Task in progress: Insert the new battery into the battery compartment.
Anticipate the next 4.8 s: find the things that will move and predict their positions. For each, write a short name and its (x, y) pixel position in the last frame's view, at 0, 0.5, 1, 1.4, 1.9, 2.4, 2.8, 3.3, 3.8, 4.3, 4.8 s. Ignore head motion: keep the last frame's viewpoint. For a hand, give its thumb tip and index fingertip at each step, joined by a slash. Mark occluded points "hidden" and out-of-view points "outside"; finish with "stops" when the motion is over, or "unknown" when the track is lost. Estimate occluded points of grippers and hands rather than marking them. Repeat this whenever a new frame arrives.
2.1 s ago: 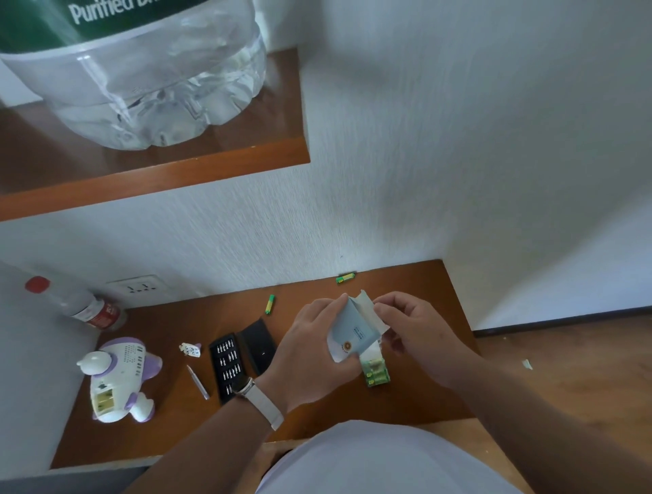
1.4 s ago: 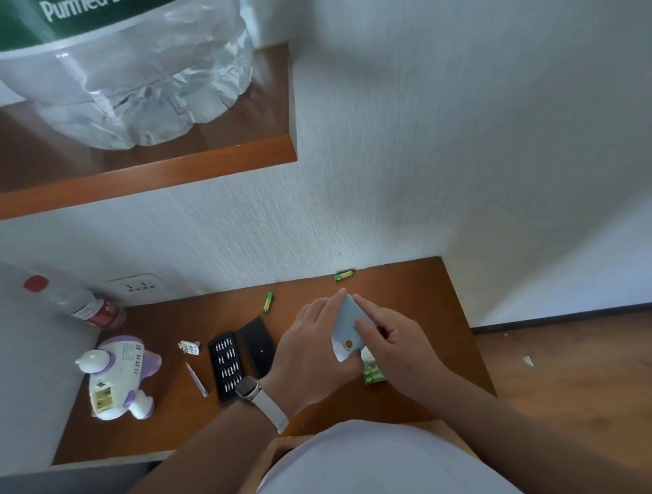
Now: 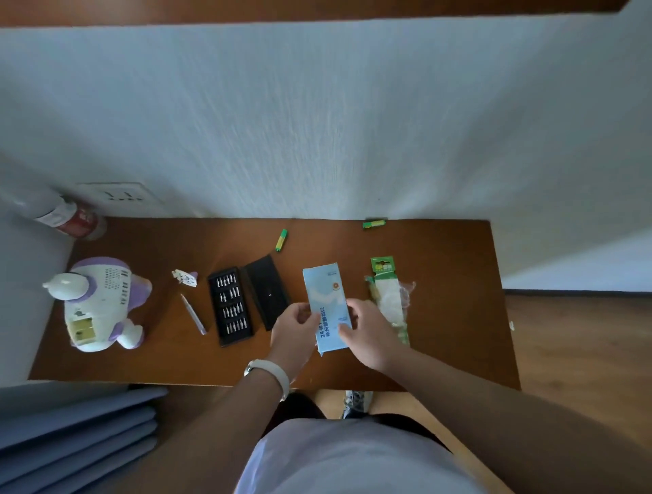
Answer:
green and yellow battery: (281, 240) (281, 240) (281, 240) (281, 236) (289, 240) (288, 250) (257, 267) (162, 292) (18, 333) (9, 331) (14, 334)
green and yellow battery: (374, 223) (374, 223) (374, 223) (368, 222) (367, 224) (355, 241) (322, 260) (213, 281) (83, 318) (64, 329) (76, 308)
left hand: (315, 309)/(317, 307) (324, 312)/(319, 315) (296, 258)/(291, 250) (286, 239)/(276, 235) (285, 243)/(283, 240) (286, 259)/(284, 250) (255, 277)/(254, 267) (162, 306)/(156, 297) (34, 337)/(9, 329) (16, 334)/(4, 323) (36, 333)/(18, 324)
right hand: (338, 320)/(342, 300) (338, 322)/(344, 303) (358, 256)/(358, 246) (378, 236)/(377, 224) (385, 240)/(376, 226) (362, 243)/(361, 241) (323, 268)/(323, 258) (212, 289)/(210, 283) (77, 330)/(77, 333) (66, 336)/(47, 331) (64, 322)/(57, 320)

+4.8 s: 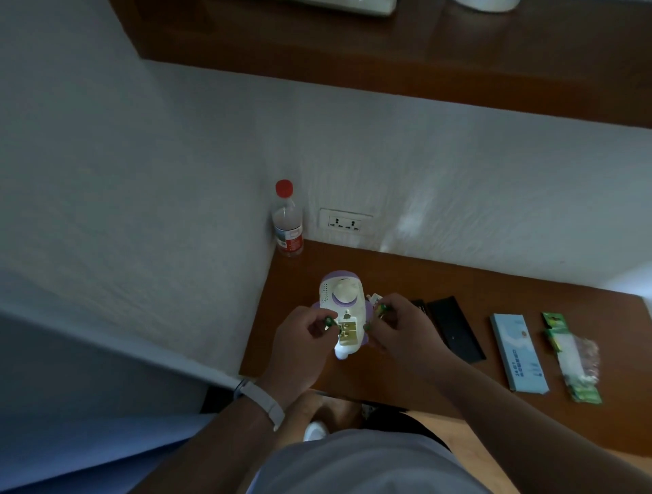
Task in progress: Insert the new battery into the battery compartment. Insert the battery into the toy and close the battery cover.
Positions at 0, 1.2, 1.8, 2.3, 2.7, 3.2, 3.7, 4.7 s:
green and yellow battery: (330, 323) (345, 327) stops
green and yellow battery: (382, 310) (358, 326) (355, 324) (349, 326) stops
left hand: (333, 326)/(337, 315) (346, 330)/(350, 314) (343, 330)/(342, 314) (341, 333)/(342, 319) (345, 332)/(343, 321) (412, 343)/(410, 317) (531, 375)/(521, 345) (585, 335)/(565, 332)
right hand: (368, 320)/(371, 317) (355, 334)/(351, 322) (351, 331)/(346, 321) (350, 333)/(345, 323) (359, 334)/(358, 324) (424, 344)/(423, 322) (565, 386)/(555, 367) (599, 387)/(591, 371)

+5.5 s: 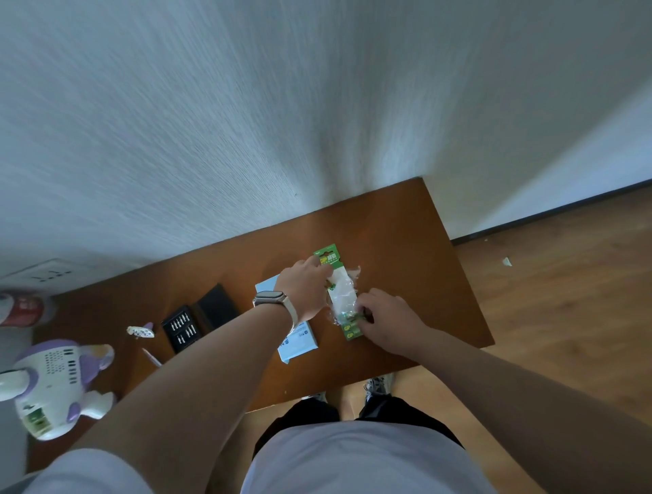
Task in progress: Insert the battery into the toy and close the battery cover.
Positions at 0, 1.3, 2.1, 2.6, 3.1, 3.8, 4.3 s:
green and yellow battery: (329, 283) (316, 300) (319, 308) (322, 303) (312, 308) (215, 336) (10, 429)
green and yellow battery: hidden hidden hidden (367, 290) (379, 297) (273, 318) (93, 401)
left hand: (324, 286)/(330, 273) (320, 298)/(324, 288) (323, 305)/(324, 295) (328, 301)/(328, 292) (314, 307)/(315, 295) (228, 336)/(222, 333) (49, 418)/(22, 423)
right hand: (359, 318)/(359, 316) (357, 302)/(354, 310) (357, 297)/(358, 302) (377, 297)/(380, 293) (379, 300)/(383, 300) (275, 330)/(280, 331) (94, 418)/(91, 412)

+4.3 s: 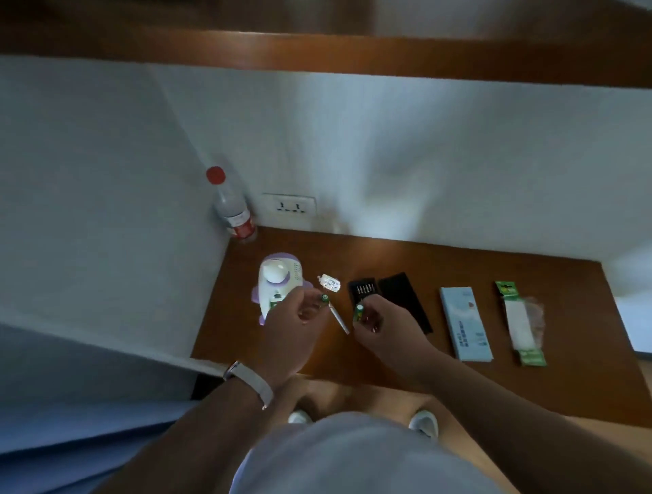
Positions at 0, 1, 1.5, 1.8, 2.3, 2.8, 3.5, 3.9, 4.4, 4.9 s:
green and yellow battery: (274, 306) (274, 306) (274, 306) (274, 306) (274, 306) (279, 305) (264, 294) (253, 288) stops
green and yellow battery: (281, 306) (281, 306) (281, 306) (281, 306) (281, 306) (285, 304) (270, 292) (261, 285) stops
green and yellow battery: (322, 300) (268, 310) (274, 313) (272, 315) (274, 316) (280, 315) (266, 305) (256, 299) stops
green and yellow battery: (360, 312) (285, 310) (285, 312) (280, 314) (282, 315) (289, 314) (276, 304) (265, 296) stops
white and purple toy: (280, 288) (280, 288) (280, 288) (280, 288) (279, 291) (283, 292) (267, 280) (252, 275) stops
small white and purple battery cover: (329, 282) (329, 282) (329, 282) (329, 282) (329, 282) (329, 282) (329, 282) (326, 281) (326, 284) (316, 291)
left hand: (327, 308)/(325, 300) (270, 318)/(265, 305) (274, 320)/(271, 309) (273, 322)/(267, 310) (272, 310)/(254, 283) (276, 304)/(272, 292) (261, 289)/(257, 276) (246, 283)/(245, 270) (252, 280)/(244, 275) (252, 284)/(248, 271)
right hand: (353, 326)/(355, 319) (282, 320)/(281, 312) (278, 321)/(279, 310) (281, 324)/(280, 313) (281, 311)/(295, 286) (285, 311)/(290, 293) (274, 299)/(281, 278) (322, 285)/(323, 280) (322, 283)/(326, 284) (309, 280)/(306, 274)

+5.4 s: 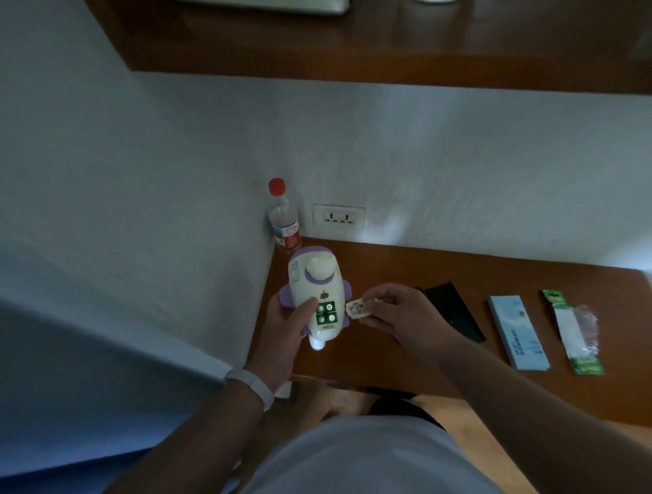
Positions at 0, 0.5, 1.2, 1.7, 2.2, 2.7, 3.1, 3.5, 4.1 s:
green and yellow battery: (321, 308) (336, 316) hidden hidden hidden hidden hidden hidden hidden
green and yellow battery: (330, 307) (345, 315) hidden hidden hidden hidden hidden hidden hidden
green and yellow battery: (322, 319) (337, 327) (437, 307) hidden hidden hidden hidden hidden hidden
green and yellow battery: (332, 318) (346, 326) (448, 310) hidden hidden hidden hidden hidden hidden
white and purple toy: (317, 292) (330, 301) (434, 277) (451, 265) (447, 258) (459, 240) (465, 227) (456, 224) (455, 233)
small white and purple battery cover: (359, 308) (373, 319) (472, 291) (491, 285) (489, 280) (478, 267) (477, 261) (470, 260) (469, 268)
left hand: (320, 302)/(308, 287) (335, 313)/(316, 291) (440, 286)/(411, 269) (459, 269)/(428, 255) (457, 259)/(431, 248) (460, 253)/(427, 235) (491, 236)/(433, 215) (485, 232)/(424, 210) (465, 248)/(428, 227)
right hand: (365, 304)/(361, 301) (382, 312)/(373, 314) (480, 280)/(474, 270) (490, 266)/(493, 263) (481, 263)/(481, 259) (491, 246)/(494, 225) (498, 243)/(481, 206) (483, 239)/(471, 197) (492, 251)/(473, 214)

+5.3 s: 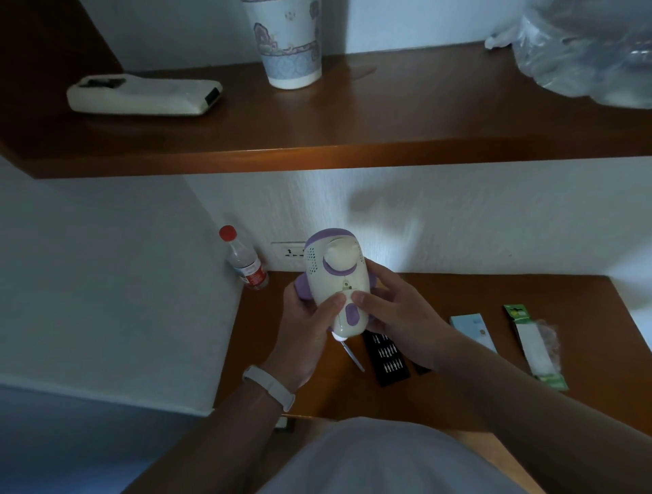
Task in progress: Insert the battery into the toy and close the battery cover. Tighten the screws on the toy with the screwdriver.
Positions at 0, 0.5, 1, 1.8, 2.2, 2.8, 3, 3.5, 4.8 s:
white and purple toy: (337, 282) (316, 283) (301, 310) (292, 336) (291, 337) (290, 339) (290, 339) (315, 334) (344, 330)
small white and purple battery cover: (351, 311) (334, 310) (314, 333) (302, 356) (301, 359) (298, 359) (299, 358) hidden (360, 348)
slim silver screwdriver: (351, 354) (351, 354) (351, 354) (341, 348) (336, 345) (339, 355) (340, 354) (406, 347) (430, 343)
left hand: (344, 297)/(325, 274) (327, 299)/(305, 274) (310, 321)/(291, 307) (295, 351)/(296, 338) (292, 354)/(289, 338) (288, 351)/(272, 334) (281, 345)/(266, 327) (331, 340)/(316, 313) (353, 323)/(324, 310)
right hand: (348, 294)/(345, 259) (329, 296)/(321, 262) (305, 321)/(307, 294) (296, 343)/(308, 323) (341, 351)/(342, 353) (344, 366)/(349, 367) (341, 368)/(347, 370) (406, 362)/(410, 365) (429, 360)/(432, 361)

